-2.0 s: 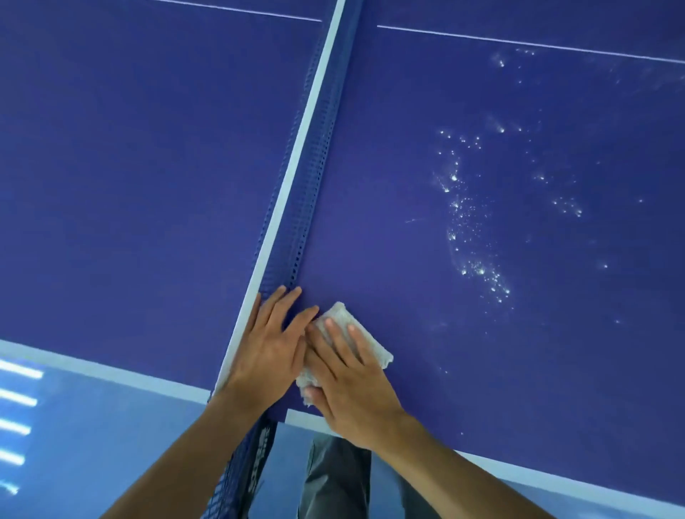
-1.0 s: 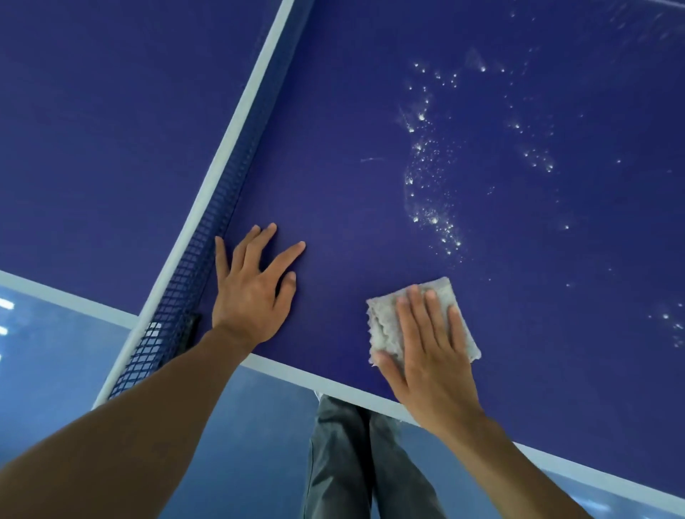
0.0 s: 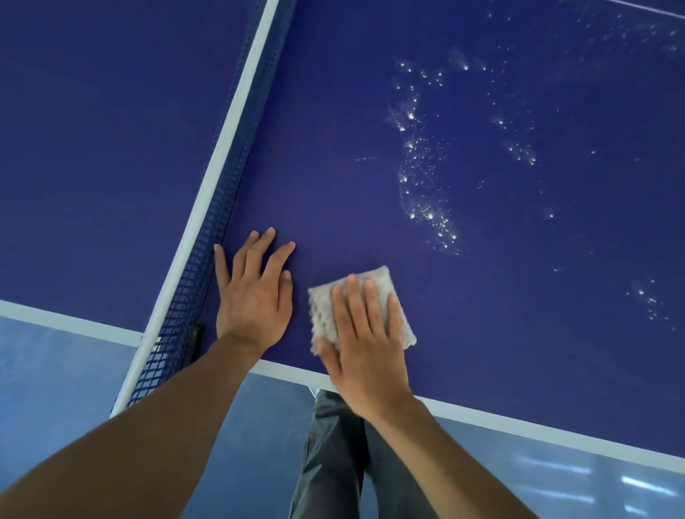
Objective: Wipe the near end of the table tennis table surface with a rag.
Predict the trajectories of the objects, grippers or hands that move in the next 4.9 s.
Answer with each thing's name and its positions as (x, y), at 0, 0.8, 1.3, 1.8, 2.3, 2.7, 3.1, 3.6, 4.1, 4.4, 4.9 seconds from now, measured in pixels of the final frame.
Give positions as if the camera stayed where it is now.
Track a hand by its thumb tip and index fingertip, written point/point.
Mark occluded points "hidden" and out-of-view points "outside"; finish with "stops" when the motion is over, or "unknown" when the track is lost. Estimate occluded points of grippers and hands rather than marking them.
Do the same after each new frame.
folded light gray rag: (360, 312) (412, 270) (385, 191) (493, 255) (438, 264) (316, 277) (515, 296) (344, 254) (272, 350) (454, 281) (405, 266)
left hand: (282, 271)/(283, 243) (286, 272)/(282, 244) (277, 222)/(277, 199) (292, 189)/(290, 160) (288, 187)/(289, 160) (288, 185)/(290, 161) (287, 189)/(290, 161) (286, 189)/(293, 160) (280, 184)/(294, 164) (282, 187)/(294, 164) (291, 183)/(289, 168)
right hand: (325, 335)/(344, 288) (393, 274)/(399, 243) (361, 193)/(374, 163) (464, 252)/(490, 230) (411, 267)/(440, 239) (278, 294)/(295, 251) (479, 282)/(526, 272) (307, 264)/(326, 228) (261, 384)/(242, 335) (427, 291)/(440, 260) (375, 278)/(387, 244)

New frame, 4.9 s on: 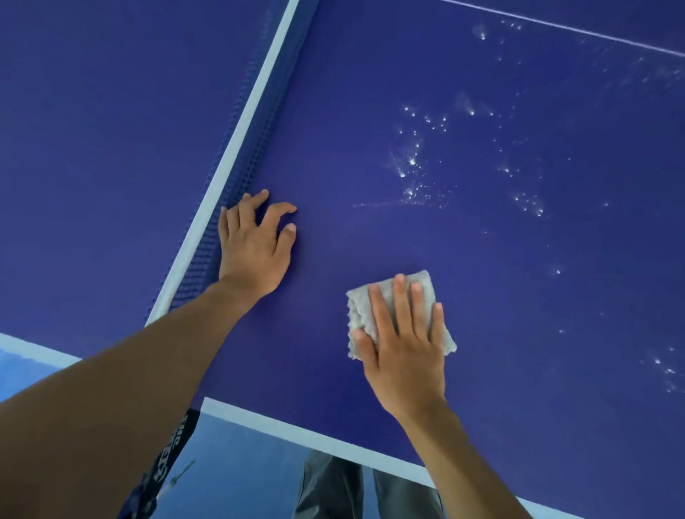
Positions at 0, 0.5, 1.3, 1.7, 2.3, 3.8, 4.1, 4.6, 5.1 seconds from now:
folded light gray rag: (399, 317) (434, 147) (385, 127) (462, 126) (376, 129) (356, 355) (444, 240) (335, 427) (516, 430)
left hand: (287, 227)/(287, 210) (289, 218)/(291, 200) (290, 216)/(290, 201) (291, 217)/(290, 201) (293, 214)/(291, 198) (281, 217)/(279, 193) (246, 297)/(257, 271) (240, 379)/(228, 338) (242, 374)/(227, 337)
right hand: (368, 328)/(383, 292) (409, 150)/(427, 117) (361, 145)/(362, 109) (437, 136)/(445, 105) (356, 151)/(355, 116) (352, 385)/(321, 351) (419, 251)/(421, 214) (326, 460)/(297, 425) (479, 431)/(492, 382)

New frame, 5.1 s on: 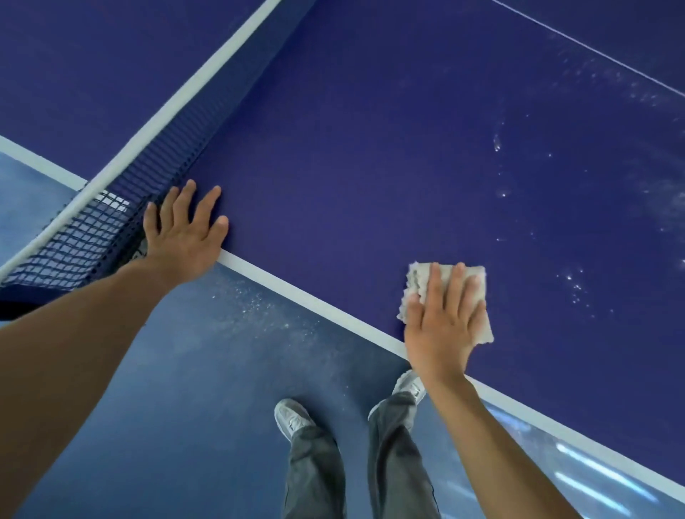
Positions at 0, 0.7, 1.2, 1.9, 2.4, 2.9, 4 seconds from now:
folded light gray rag: (446, 302) (514, 265) (579, 251) (566, 257) (505, 284) (501, 185) (537, 84)
left hand: (219, 219)/(212, 189) (377, 197)/(372, 170) (377, 194)/(371, 167) (374, 191)/(371, 167) (378, 187)/(370, 166) (419, 139)/(408, 113) (416, 140)/(407, 114)
right hand: (416, 296)/(434, 267) (488, 255)/(515, 233) (554, 239)/(581, 223) (542, 249)/(563, 230) (474, 296)/(479, 262) (477, 189)/(491, 164) (515, 72)/(536, 58)

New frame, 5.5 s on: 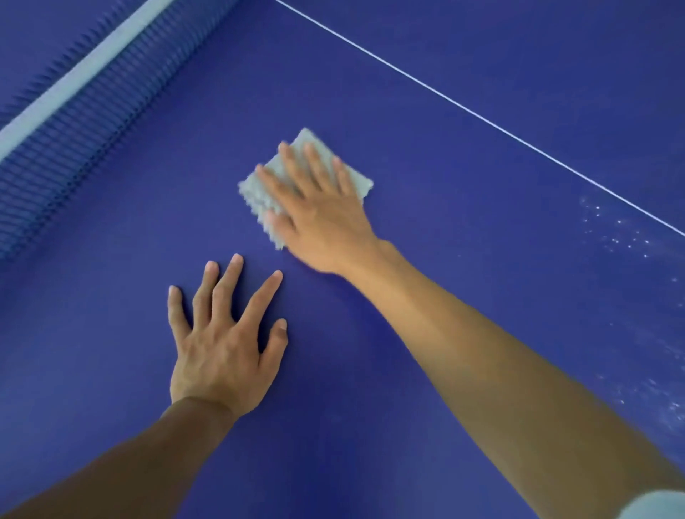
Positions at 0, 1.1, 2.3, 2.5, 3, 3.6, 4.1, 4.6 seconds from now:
folded light gray rag: (304, 188) (321, 390) (328, 358) (299, 233) outside outside outside outside
left hand: (276, 321)/(269, 275) (242, 319)/(248, 273) (56, 499)/(58, 446) (61, 494)/(62, 442) (52, 492)/(54, 444) outside outside outside
right hand: (277, 210)/(269, 168) (288, 408)/(287, 356) (292, 361)/(310, 312) (265, 228)/(286, 192) outside outside outside outside

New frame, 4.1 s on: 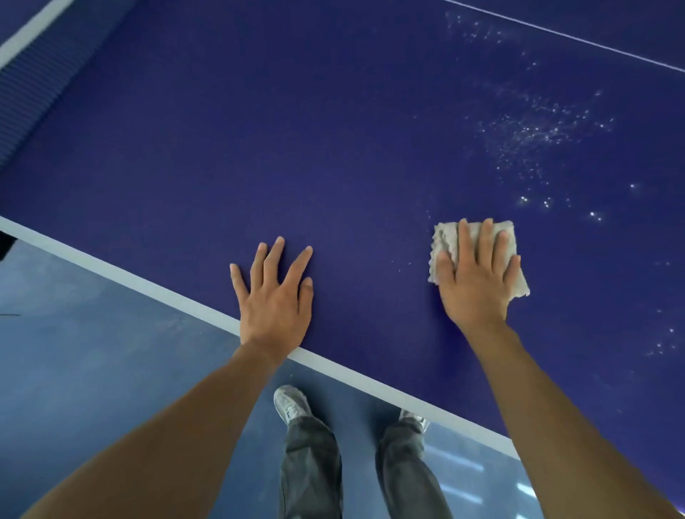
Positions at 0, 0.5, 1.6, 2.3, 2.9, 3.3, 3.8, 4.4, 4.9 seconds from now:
folded light gray rag: (477, 259) (420, 302) (391, 157) (527, 210) (488, 238) (439, 162) (447, 138) (467, 112) (382, 232)
left hand: (304, 278)/(304, 250) (305, 277)/(302, 250) (304, 277)/(301, 249) (303, 280)/(300, 252) (313, 262)/(300, 253) (345, 159)/(342, 134) (342, 140)/(337, 117) (333, 134)/(339, 115) (232, 185)/(236, 166)
right hand: (448, 253)/(467, 226) (397, 331)/(385, 289) (363, 153)/(384, 131) (500, 200)/(527, 184) (456, 245)/(466, 216) (408, 170)/(420, 140) (415, 141)/(447, 108) (438, 109)/(462, 90) (358, 252)/(357, 214)

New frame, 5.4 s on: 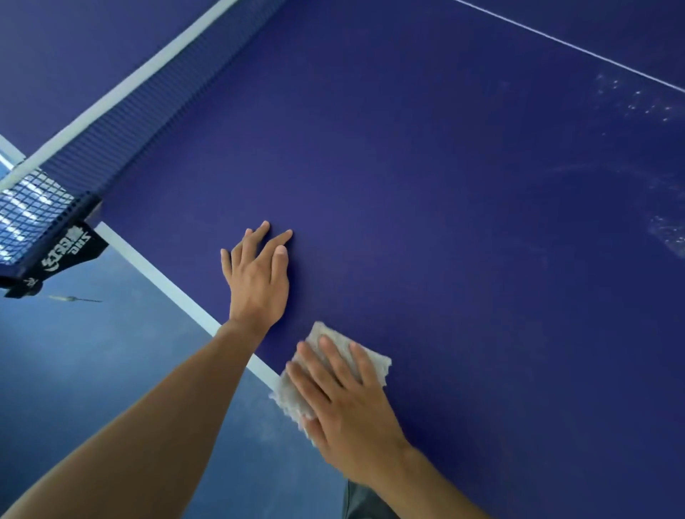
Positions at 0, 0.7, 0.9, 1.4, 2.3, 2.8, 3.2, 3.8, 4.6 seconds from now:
folded light gray rag: (330, 382) (398, 362) (551, 289) (522, 329) (603, 158) (652, 132) (585, 128) (516, 101) (459, 81)
left hand: (273, 248)/(286, 232) (310, 249)/(304, 231) (384, 237)/(381, 212) (486, 172)/(485, 146) (487, 173)/(484, 150) (486, 173)/(483, 152) stops
right hand: (311, 408)/(303, 359) (374, 387)/(371, 338) (513, 294)/(528, 257) (486, 343)/(494, 299) (568, 149)/(608, 130) (616, 119)/(664, 105) (547, 135)/(572, 107) (486, 112)/(496, 83) (440, 94)/(436, 68)

